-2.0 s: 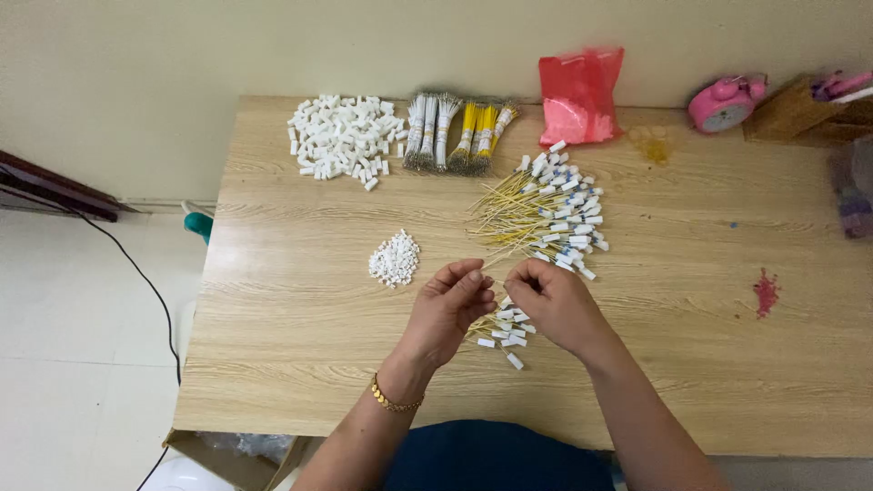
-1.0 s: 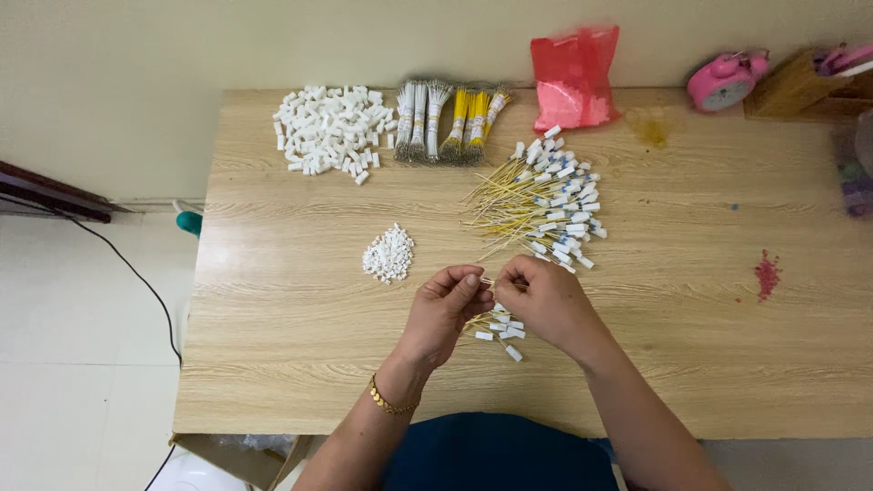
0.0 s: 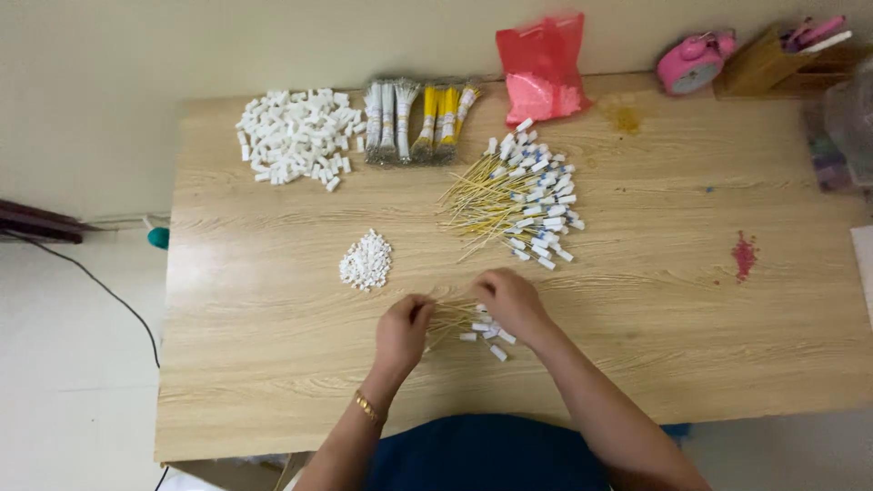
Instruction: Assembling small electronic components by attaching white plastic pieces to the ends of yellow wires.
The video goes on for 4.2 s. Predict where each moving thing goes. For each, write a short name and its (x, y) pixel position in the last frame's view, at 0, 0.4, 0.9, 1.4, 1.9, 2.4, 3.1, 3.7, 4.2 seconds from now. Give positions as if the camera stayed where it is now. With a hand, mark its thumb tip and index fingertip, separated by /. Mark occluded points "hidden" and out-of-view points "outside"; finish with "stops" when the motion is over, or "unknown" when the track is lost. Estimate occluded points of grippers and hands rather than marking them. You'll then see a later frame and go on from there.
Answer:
yellow wire with white connector: hidden (490, 239) (490, 235) (482, 270) (488, 269) (478, 272) (469, 279) (458, 284) (459, 290)
left hand: (430, 307)/(429, 303) (420, 307)/(416, 301) (430, 304)/(430, 296) (490, 275)/(488, 260) (447, 286)/(451, 287) (445, 284)/(454, 276) (443, 280)/(453, 280) (440, 285)/(447, 282) (383, 293)/(380, 292)
right hand: (473, 288)/(476, 289) (526, 225)/(523, 217) (516, 232)/(519, 224) (512, 254)/(511, 247) (531, 247)/(542, 230) (470, 279)/(471, 280) (464, 283)/(463, 284) (461, 287)/(463, 287) (466, 293)/(470, 294)

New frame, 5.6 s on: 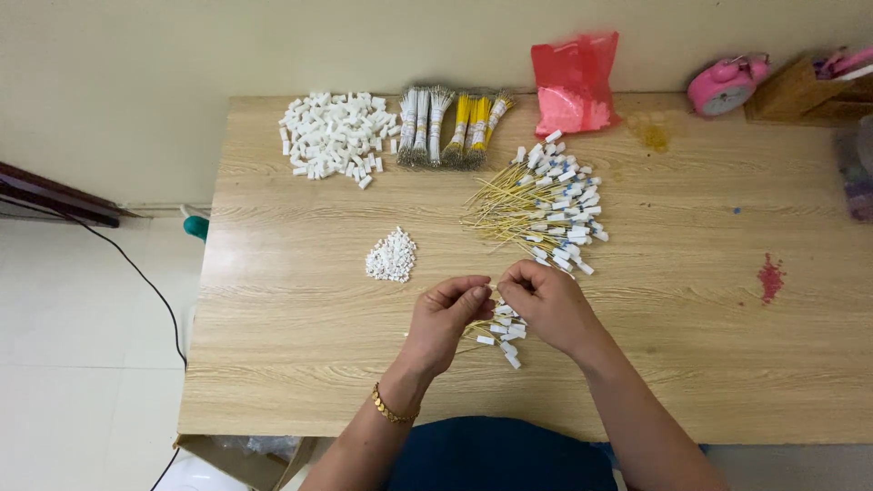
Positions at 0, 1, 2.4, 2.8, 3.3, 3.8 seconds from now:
yellow wire with white connector: (502, 285) (499, 288) (487, 301) (487, 301) hidden hidden
yellow wire with white connector: hidden hidden (513, 242) (512, 245) (522, 277) (512, 284)
left hand: (480, 291)/(487, 282) (474, 290)/(480, 280) (442, 310)/(443, 302) (460, 304)/(458, 292) (508, 282)/(509, 281) (487, 290)/(492, 290)
right hand: (502, 286)/(505, 294) (502, 289)/(505, 300) (542, 271)/(551, 264) (544, 268)/(553, 262) (552, 281)/(551, 264) (500, 289)/(506, 278)

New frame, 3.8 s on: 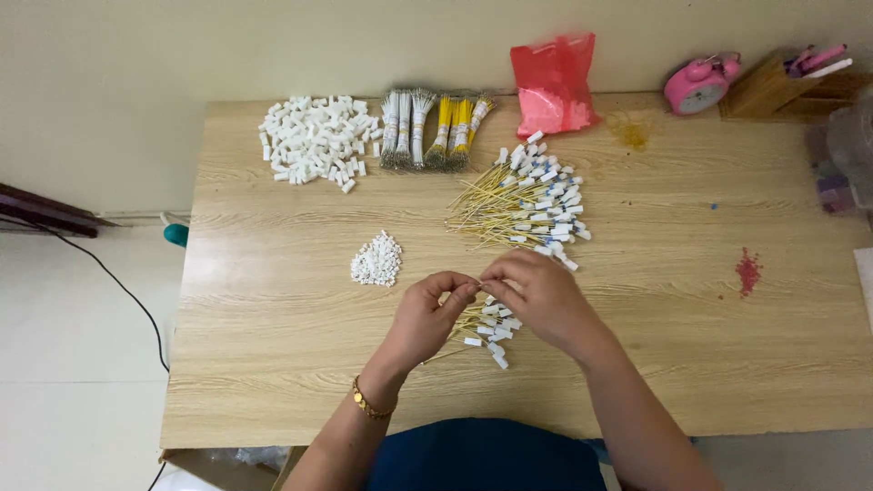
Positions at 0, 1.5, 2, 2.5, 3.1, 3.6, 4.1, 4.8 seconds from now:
yellow wire with white connector: (496, 282) (476, 293) (477, 292) (486, 285) (489, 288) (487, 291) (477, 296) (474, 296)
small white plastic cap: hidden hidden (389, 285) (464, 281) (474, 288) (476, 292) hidden hidden
left hand: (472, 289)/(478, 289) (389, 289)/(384, 287) (398, 288)/(394, 286) (457, 289)/(461, 280) (463, 290)/(471, 281) (463, 293)/(472, 286) (459, 301)/(463, 297) (450, 303)/(446, 288)
right hand: (484, 287)/(491, 277) (481, 296)/(482, 300) (485, 292)/(485, 297) (488, 288)/(491, 295) (492, 293)/(494, 296) (489, 297)/(495, 297) (476, 299)/(478, 302) (529, 265)/(540, 257)

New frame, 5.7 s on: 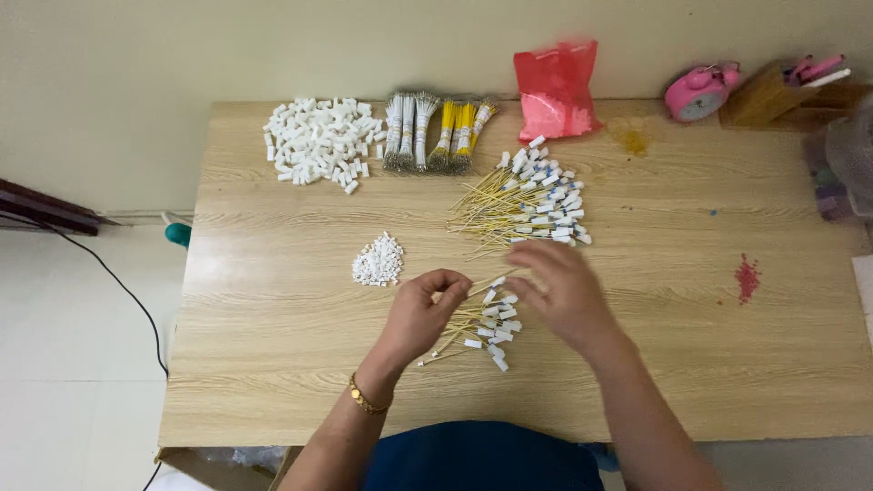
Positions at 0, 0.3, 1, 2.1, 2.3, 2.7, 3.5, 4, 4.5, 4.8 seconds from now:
yellow wire with white connector: (496, 277) (491, 281) (481, 288) (482, 292) (482, 294) (489, 290) (489, 294) (482, 298) (478, 310) (478, 310)
small white plastic cap: hidden hidden hidden (406, 286) (441, 288) (474, 290) (477, 295) (477, 298) hidden hidden
left hand: (466, 285)/(467, 288) (463, 287)/(471, 285) (466, 293)/(470, 289) (409, 289)/(406, 286) (442, 294)/(442, 284) (464, 296)/(470, 287) (466, 296)/(475, 289) (467, 301)/(476, 295) (433, 314)/(433, 302) (445, 307)/(444, 294)
right hand: (512, 282)/(513, 255) (482, 289)/(483, 287) (482, 294)/(482, 295) (488, 295)/(488, 300) (488, 293)/(489, 299) (489, 292)/(492, 301) (490, 298)/(496, 303) (482, 300)/(489, 301) (541, 259)/(545, 249) (536, 262)/(538, 250)

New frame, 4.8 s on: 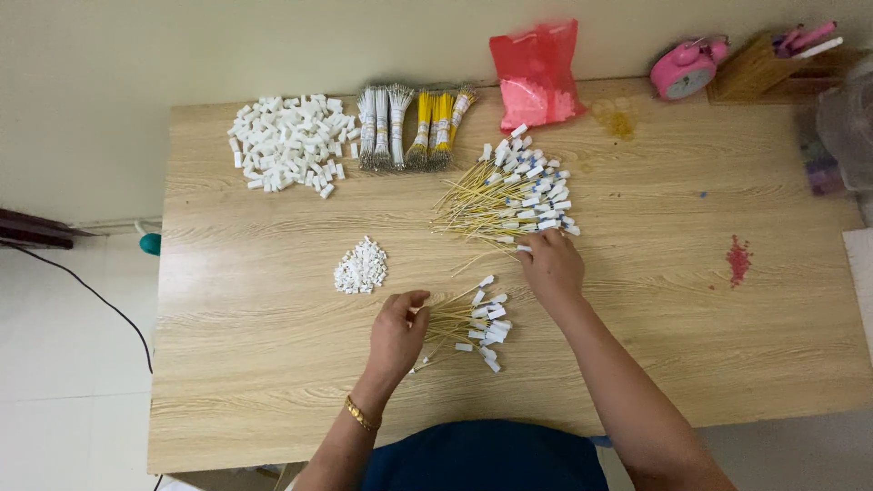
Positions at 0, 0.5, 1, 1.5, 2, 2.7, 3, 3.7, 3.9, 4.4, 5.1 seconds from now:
yellow wire with white connector: (487, 254) (479, 251) (459, 293) (477, 283) (468, 288) (454, 299) (457, 295) (461, 298) stops
small white plastic cap: hidden hidden hidden hidden hidden hidden hidden (373, 293) (401, 290) (446, 291) (449, 295)
left hand: (426, 310)/(426, 296) (460, 288)/(451, 257) (456, 288)/(467, 289) (430, 290)/(440, 297) (427, 290)/(445, 287) (439, 298)/(440, 304) (388, 299)/(385, 296) (377, 297)/(374, 295) (405, 294)/(402, 283) (433, 293)/(443, 285) (437, 296)/(447, 287)
right hand: (519, 255)/(521, 243) (505, 255)/(517, 223) (479, 293)/(478, 273) (506, 285)/(510, 253) (456, 295)/(457, 291) (456, 301)/(457, 301) (463, 299)/(467, 305) (468, 296)/(471, 304) (465, 293)/(468, 301) (463, 296)/(469, 303) (465, 300)/(473, 305)

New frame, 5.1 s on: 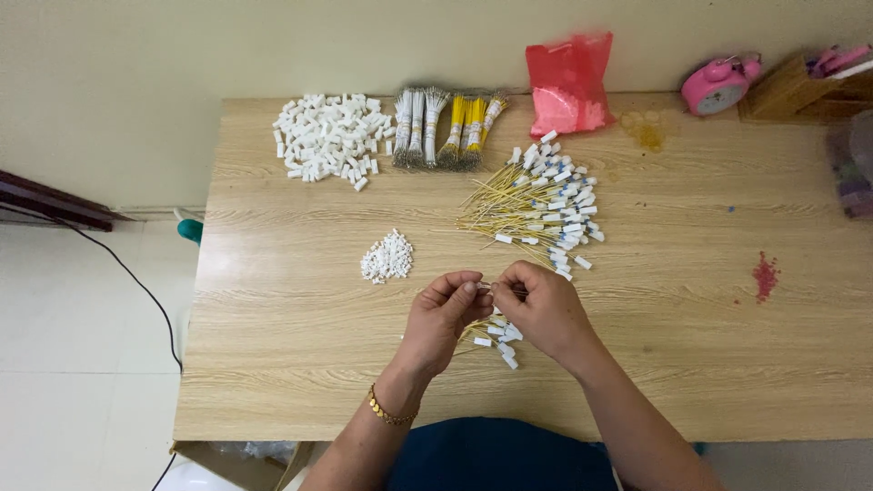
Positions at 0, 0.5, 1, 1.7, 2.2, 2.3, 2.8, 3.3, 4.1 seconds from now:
yellow wire with white connector: (496, 286) (496, 287) (495, 288) (494, 290) (481, 298) (475, 297) stops
yellow wire with white connector: (479, 232) (479, 232) (479, 232) (479, 232) (479, 232) (479, 232) (478, 217) (495, 293) (483, 285)
left hand: (468, 285)/(478, 278) (467, 285)/(477, 278) (467, 286)/(479, 278) (471, 290)/(481, 284) (468, 309)/(471, 307) (455, 313)/(454, 309) (446, 293)/(445, 276) (486, 294)/(483, 290) (464, 294)/(470, 289)
right hand: (496, 289)/(504, 295) (497, 290)/(504, 294) (497, 291)/(502, 294) (492, 292)/(497, 297) (486, 301)/(493, 305) (495, 279)/(500, 281) (497, 247)/(502, 241) (519, 295)/(518, 284) (479, 292)/(480, 287)

